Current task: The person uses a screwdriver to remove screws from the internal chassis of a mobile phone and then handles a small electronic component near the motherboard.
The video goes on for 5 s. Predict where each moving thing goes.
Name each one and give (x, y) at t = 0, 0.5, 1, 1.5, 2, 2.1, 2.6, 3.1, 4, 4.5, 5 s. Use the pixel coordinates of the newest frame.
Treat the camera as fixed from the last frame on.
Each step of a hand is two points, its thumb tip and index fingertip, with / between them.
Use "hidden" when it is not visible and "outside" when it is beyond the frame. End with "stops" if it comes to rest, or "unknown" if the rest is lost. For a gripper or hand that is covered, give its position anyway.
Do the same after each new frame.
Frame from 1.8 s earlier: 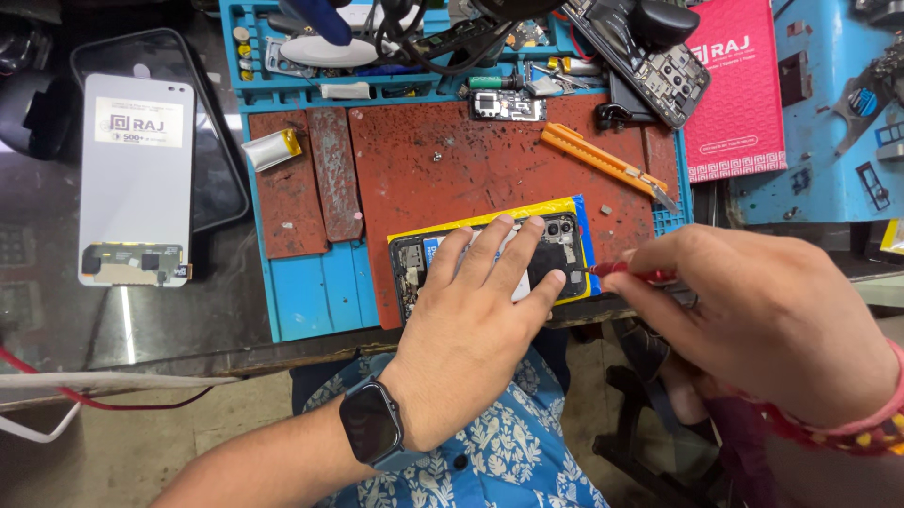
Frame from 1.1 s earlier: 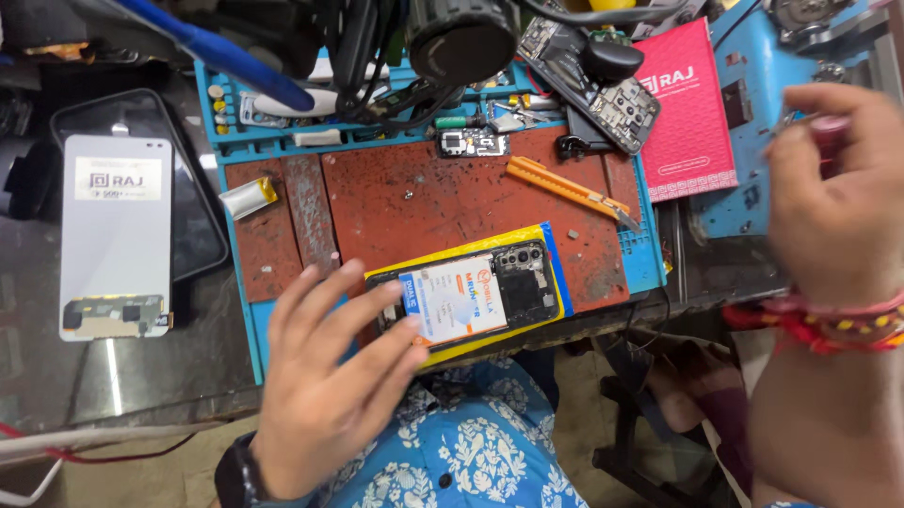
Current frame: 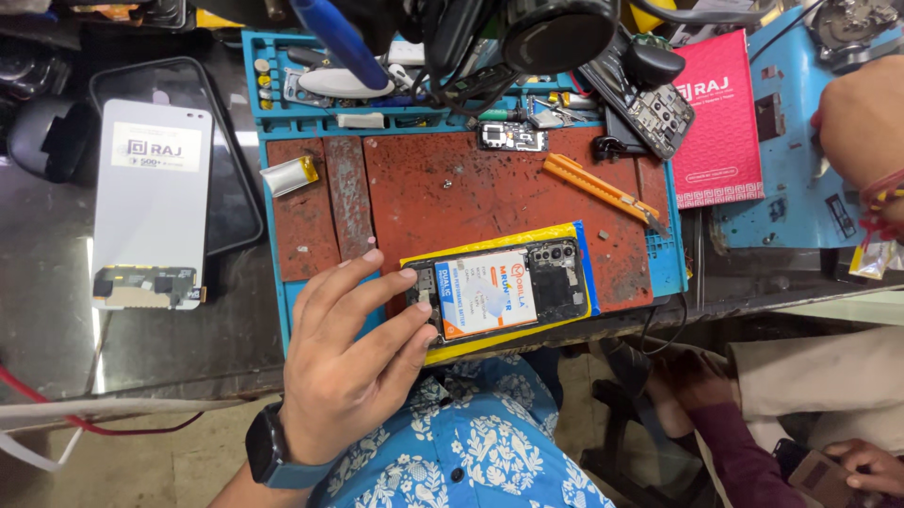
red precision screwdriver: (755, 128) (664, 147) (491, 216) (500, 206) (492, 213) (492, 213) (589, 153) (521, 174) (604, 288) (618, 318) (616, 316)
left hand: (427, 333)/(422, 310) (423, 331)/(414, 312) (412, 331)/(406, 309) (433, 249)/(432, 214) (414, 239)/(414, 230) (412, 242)/(408, 230) (405, 246)/(397, 208) (387, 276)/(382, 247) (480, 305)/(477, 282) (478, 314)/(476, 298) (473, 318)/(472, 300)
right hand: (826, 129)/(833, 135) (680, 153)/(656, 134) (468, 216)/(480, 207) (459, 220)/(461, 218) (480, 221)/(464, 207) (491, 216)/(461, 201) (564, 159)/(554, 162) (520, 163)/(522, 165) (625, 291)/(611, 275) (645, 328)/(627, 292) (643, 326)/(624, 299)

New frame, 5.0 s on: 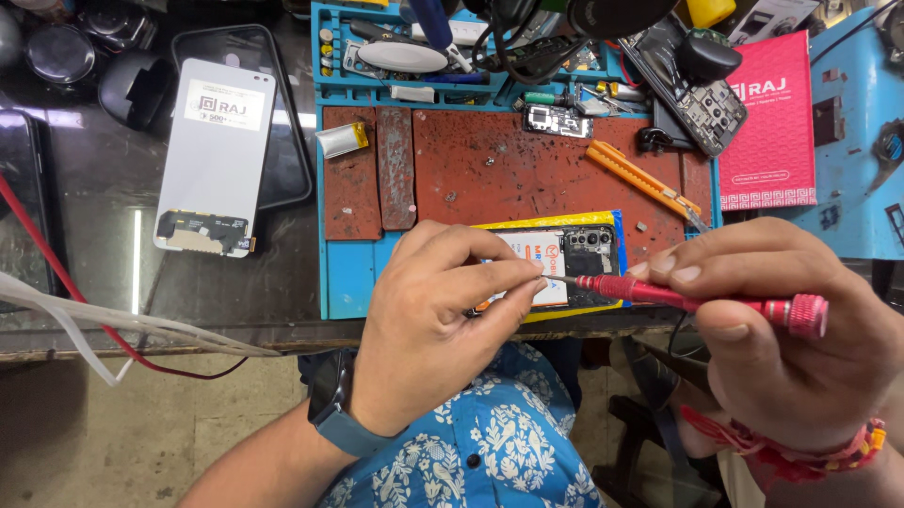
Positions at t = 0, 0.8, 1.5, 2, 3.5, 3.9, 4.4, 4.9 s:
red precision screwdriver: (688, 298) (693, 318) (702, 319) (716, 337) (744, 286) (711, 250) (658, 244) (716, 262)
left hand: (530, 292)/(532, 273) (531, 302)/(534, 283) (533, 302)/(533, 284) (552, 311)/(549, 294) (567, 344)/(580, 311) (550, 357)/(572, 317) (546, 357)/(569, 316) (561, 341)/(562, 254)
right hand: (721, 306)/(696, 284) (728, 332)/(702, 295) (736, 343)/(718, 299) (748, 347)/(732, 316) (752, 286)/(754, 274) (708, 245)/(717, 242) (646, 241)/(658, 226) (715, 254)/(720, 253)

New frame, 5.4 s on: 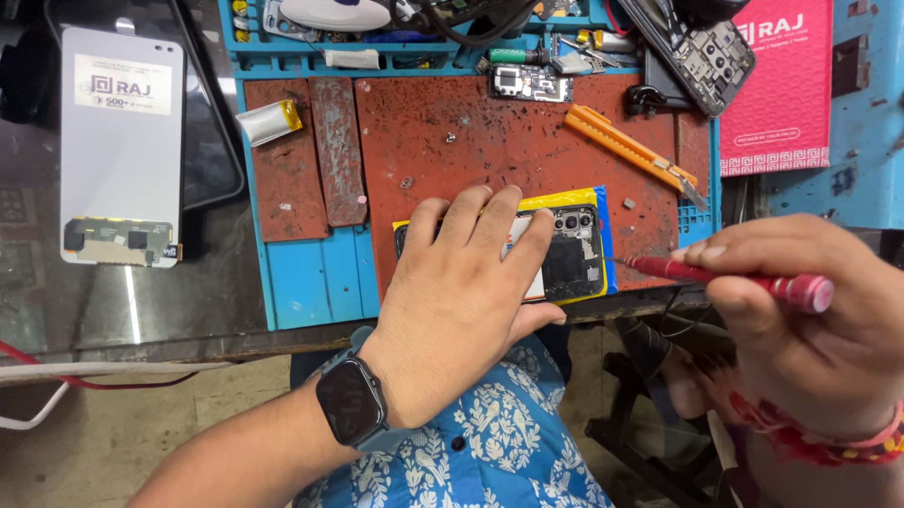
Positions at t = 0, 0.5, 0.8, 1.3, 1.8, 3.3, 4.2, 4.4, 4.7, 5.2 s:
red precision screwdriver: (720, 277) (703, 294) (690, 246) (685, 213) (858, 231) (741, 239) (703, 256) (712, 264) (712, 272) hidden
left hand: (554, 322)/(541, 219) (538, 337)/(526, 220) (462, 288)/(441, 228) (466, 237)/(464, 227) (464, 203)/(469, 171) (369, 256)/(368, 231) (380, 250)/(382, 224) (379, 247)/(379, 218) (375, 251)/(374, 226) (380, 252)/(378, 229)
right hand: (718, 281)/(726, 265) (707, 302)/(708, 279) (723, 254)/(704, 247) (756, 214)/(702, 202) (813, 193)/(813, 201) (690, 211)/(704, 213) (676, 228)/(685, 228) (679, 222)/(687, 225) (679, 226)/(686, 231) outside

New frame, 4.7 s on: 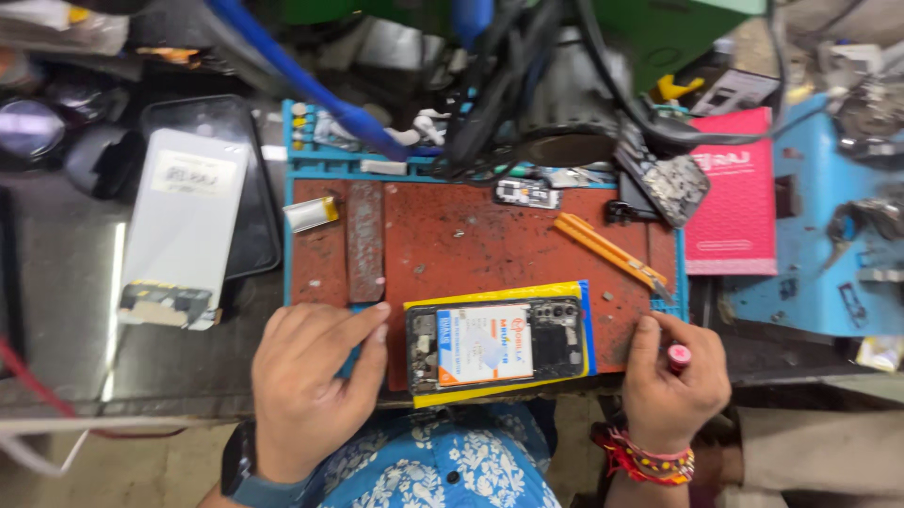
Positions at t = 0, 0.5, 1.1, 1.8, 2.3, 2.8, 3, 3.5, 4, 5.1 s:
red precision screwdriver: (677, 360) hidden hidden (573, 431) (575, 448) (558, 464) (496, 452) (445, 421) (458, 441) (497, 470)
small metal shield plate: hidden hidden hidden (517, 389) (519, 405) (507, 408) (457, 395) (409, 372) (416, 378) (448, 421)
left hand: (378, 330)/(380, 310) (382, 331)/(383, 312) (365, 360)/(360, 340) (411, 408)/(386, 337) (395, 350)/(392, 346) (365, 266)/(370, 262) (352, 302)/(350, 296) (357, 372)/(353, 360) (360, 394)/(357, 378) (429, 456)/(436, 435)
right hand: (648, 315)/(654, 321) (876, 338)/(890, 329) (675, 379)/(676, 352) (528, 421)/(529, 390) (529, 431)/(532, 405) (513, 433)/(522, 407) (463, 424)/(471, 401) (424, 406)/(413, 383) (440, 398)/(426, 392) (458, 438)/(447, 415)

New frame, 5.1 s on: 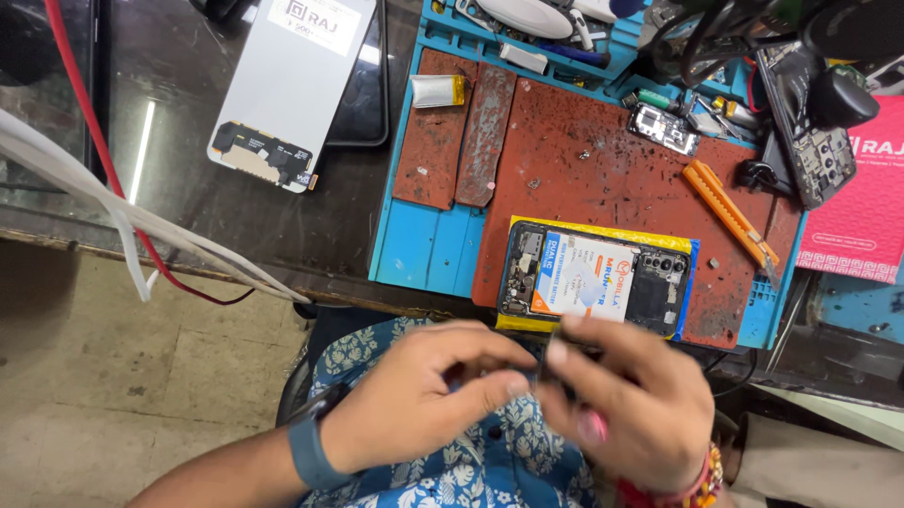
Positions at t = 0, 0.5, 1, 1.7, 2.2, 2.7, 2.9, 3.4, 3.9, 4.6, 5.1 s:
red precision screwdriver: (592, 425) (542, 335) (524, 334) (535, 351) (553, 358) (584, 406) (578, 436) (592, 378) (581, 425) (592, 427) (632, 429)
small metal shield plate: (544, 360) (518, 289) (517, 288) (514, 288) (526, 280) (547, 326) (527, 344) (490, 332) (545, 343) (559, 355) (574, 354)
left hand: (511, 388)/(518, 370) (476, 309)/(474, 288) (466, 306)/(482, 267) (467, 307)/(501, 265) (496, 282)/(513, 250) (527, 333)/(546, 310) (515, 337)/(536, 318) (478, 317)/(501, 295) (528, 353)/(552, 307) (546, 374)/(568, 300) (556, 376)/(572, 327)
right hand: (544, 380)/(552, 353) (522, 321)/(517, 284) (516, 322)/(507, 284) (515, 319)/(518, 292) (534, 326)/(533, 299) (539, 375)/(537, 362) (542, 377)/(555, 353) (569, 336)/(585, 312) (558, 359)/(570, 350) (566, 365)/(572, 357) (578, 366)/(598, 350)

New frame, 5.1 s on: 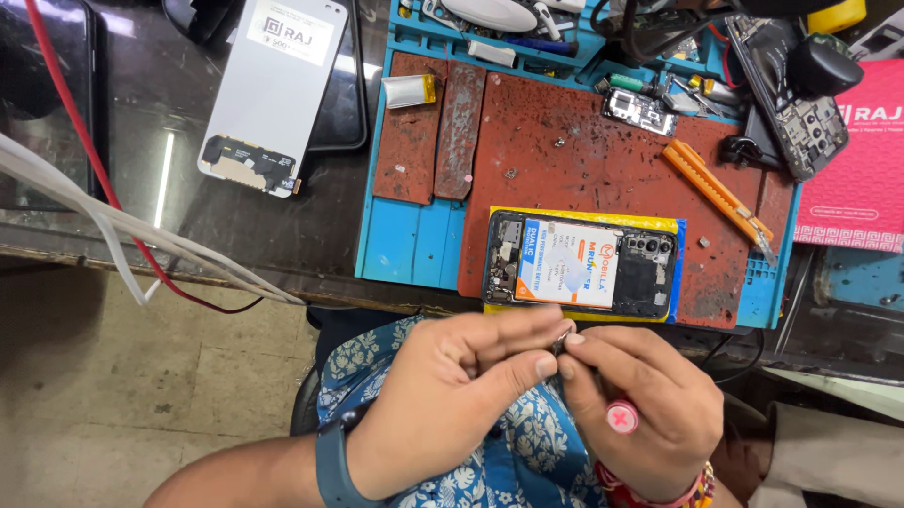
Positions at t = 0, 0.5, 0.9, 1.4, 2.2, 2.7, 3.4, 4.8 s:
red precision screwdriver: (620, 413) (612, 417) (608, 400) (593, 416) (667, 424) (657, 403) (627, 411) (595, 463)
small metal shield plate: (559, 343) (559, 358) (554, 357) (554, 364) (549, 365) (548, 353) (554, 362) (517, 377)
left hand: (541, 366)/(558, 316) (533, 386)/(564, 354) (537, 375)/(558, 339) (538, 381)/(558, 352) (526, 360)/(529, 290) (529, 366)/(540, 310) (539, 385)/(549, 359) (491, 347)/(495, 306)
right hand: (565, 355)/(581, 337) (564, 352)/(572, 341) (567, 349)/(574, 337) (565, 358)/(572, 356) (616, 401)/(616, 408) (584, 369)/(593, 352) (568, 356)/(573, 337) (545, 405)/(554, 386)

